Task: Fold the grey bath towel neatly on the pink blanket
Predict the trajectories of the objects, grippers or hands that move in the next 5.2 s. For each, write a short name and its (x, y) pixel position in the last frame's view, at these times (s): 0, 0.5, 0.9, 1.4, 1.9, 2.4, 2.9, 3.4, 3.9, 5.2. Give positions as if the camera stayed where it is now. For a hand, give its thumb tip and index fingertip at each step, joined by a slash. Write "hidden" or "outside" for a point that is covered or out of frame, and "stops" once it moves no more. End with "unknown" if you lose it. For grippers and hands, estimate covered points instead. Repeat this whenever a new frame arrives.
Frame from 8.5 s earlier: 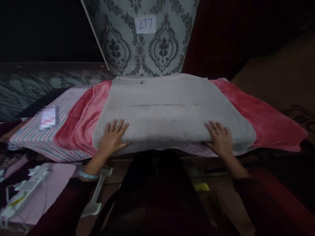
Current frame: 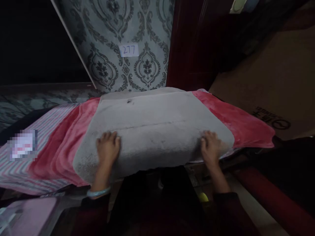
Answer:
left hand: (120, 136)/(118, 133) (137, 148)/(131, 139) (87, 155)/(89, 148) (119, 164)/(116, 146) (97, 159)/(93, 145) (112, 133)/(108, 126) (112, 121)/(109, 116) (109, 116)/(107, 112) (115, 114)/(113, 113) (121, 125)/(118, 117)
right hand: (202, 139)/(201, 130) (163, 145)/(160, 137) (162, 146)/(159, 136) (163, 153)/(160, 138) (201, 142)/(200, 132) (165, 135)/(163, 127) (164, 135)/(163, 127) (163, 135)/(163, 127) (162, 133)/(161, 125) (179, 101)/(180, 98)

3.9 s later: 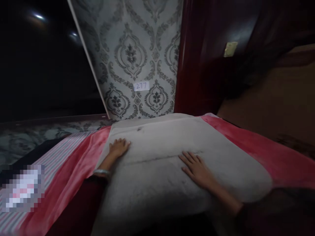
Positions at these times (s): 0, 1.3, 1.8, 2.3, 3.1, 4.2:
left hand: (129, 143)/(126, 142) (134, 156)/(131, 146) unknown
right hand: (182, 167)/(179, 156) (193, 128)/(193, 123) (192, 122)/(193, 119) (177, 127)/(175, 123) (202, 135)/(202, 130) (214, 165)/(210, 155)

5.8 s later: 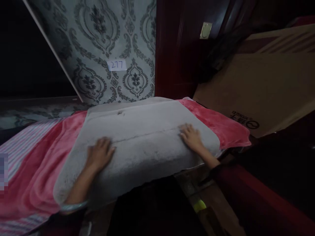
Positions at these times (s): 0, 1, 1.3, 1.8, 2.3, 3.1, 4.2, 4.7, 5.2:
left hand: (119, 146)/(119, 138) (99, 137)/(94, 133) (130, 126)/(129, 120) (112, 124)/(110, 121) (111, 123)/(111, 119) (103, 121)/(101, 117) (104, 121)/(99, 117) (102, 119)/(98, 118) (115, 133)/(113, 128)
right hand: (181, 134)/(180, 127) (184, 122)/(186, 118) (149, 124)/(148, 119) (157, 118)/(157, 114) (160, 117)/(160, 114) (159, 117)/(160, 114) (166, 111)/(167, 108) (180, 121)/(181, 117) (175, 124)/(175, 119)

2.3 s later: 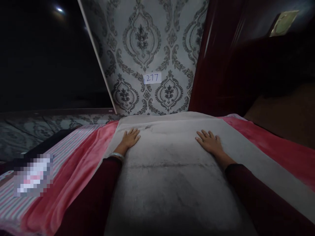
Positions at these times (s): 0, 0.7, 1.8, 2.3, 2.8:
left hand: (139, 136)/(139, 131) (132, 131)/(130, 127) (132, 131)/(128, 127) (131, 130)/(128, 128) (142, 150)/(140, 142)
right hand: (196, 137)/(197, 132) (196, 137)/(197, 132) (205, 129)/(206, 125) (231, 149)/(231, 142) (222, 153)/(221, 144)

